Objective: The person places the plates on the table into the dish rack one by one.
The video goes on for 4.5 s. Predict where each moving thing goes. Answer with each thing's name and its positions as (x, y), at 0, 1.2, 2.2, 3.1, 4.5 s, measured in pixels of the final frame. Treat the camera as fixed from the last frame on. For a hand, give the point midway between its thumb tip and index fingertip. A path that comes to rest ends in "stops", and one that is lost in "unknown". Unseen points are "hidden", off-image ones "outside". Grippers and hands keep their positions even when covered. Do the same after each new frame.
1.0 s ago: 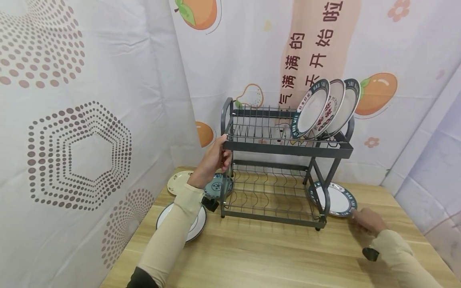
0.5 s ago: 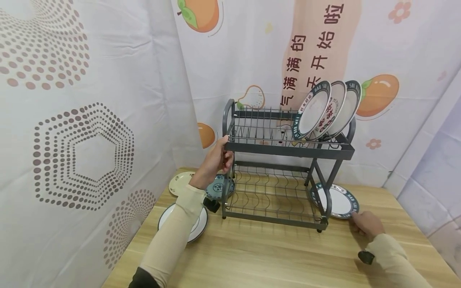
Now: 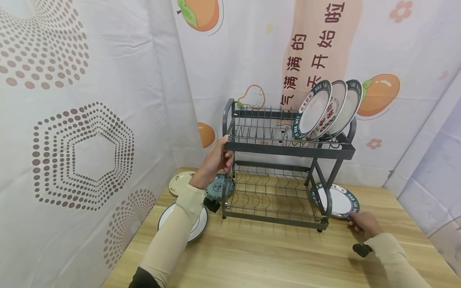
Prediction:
white plate with teal lettered rim: (336, 201) (350, 202) (359, 199) (364, 197) (380, 195)
right hand: (351, 221) (369, 216) (382, 216) (389, 217) (412, 218)

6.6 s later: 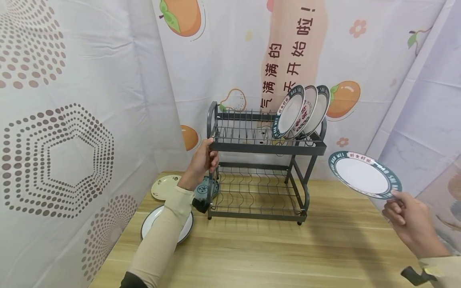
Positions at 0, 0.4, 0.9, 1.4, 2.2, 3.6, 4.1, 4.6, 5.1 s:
white plate with teal lettered rim: (364, 175) (368, 171) (371, 166) (369, 161) (368, 155) (354, 145) (344, 140) (332, 135) (315, 130)
right hand: (393, 196) (399, 194) (399, 186) (397, 180) (395, 172) (385, 162) (376, 158) (372, 156) (356, 148)

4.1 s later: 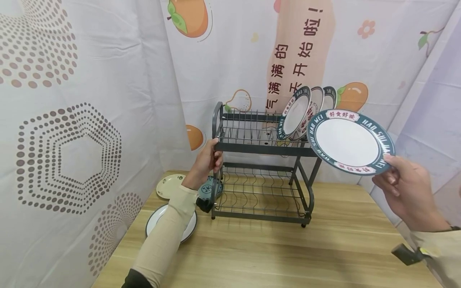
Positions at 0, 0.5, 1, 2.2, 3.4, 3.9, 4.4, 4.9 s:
white plate with teal lettered rim: (351, 142) (338, 137) (321, 132) (307, 115) (296, 104) (289, 108) (283, 110) (280, 111)
right hand: (383, 161) (379, 159) (362, 150) (338, 127) (322, 113) (309, 113) (296, 114) (294, 116)

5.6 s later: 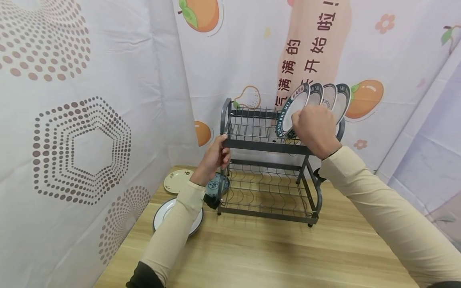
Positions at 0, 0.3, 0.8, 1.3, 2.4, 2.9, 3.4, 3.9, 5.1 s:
left hand: (222, 144) (222, 144) (222, 145) (222, 145) (221, 147) (194, 172) (163, 197) (155, 211) (155, 221)
right hand: (305, 119) (305, 120) (321, 130) (354, 146) (342, 153) stops

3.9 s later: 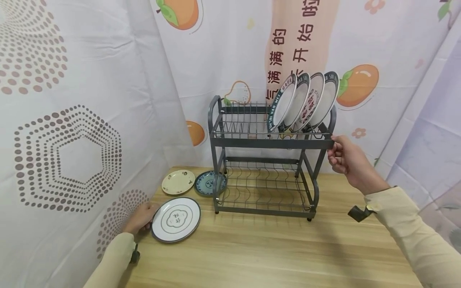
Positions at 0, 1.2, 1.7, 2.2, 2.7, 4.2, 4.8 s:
white plate with thin blue rim: (176, 219) (175, 219) (175, 216) (173, 212) (174, 207) (189, 202) (207, 203)
left hand: (152, 213) (152, 224) (153, 221) (149, 219) (150, 215) (167, 206) (182, 205)

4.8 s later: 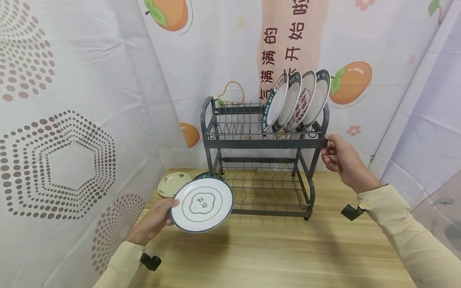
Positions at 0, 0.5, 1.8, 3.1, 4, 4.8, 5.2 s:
white plate with thin blue rim: (202, 205) (212, 206) (225, 208) (236, 205) (247, 204) (252, 193) (254, 182)
left hand: (176, 208) (186, 207) (200, 206) (201, 202) (196, 151) (201, 145) (201, 144)
right hand: (325, 143) (325, 143) (273, 204) (262, 209) (274, 207) (282, 194) (286, 182)

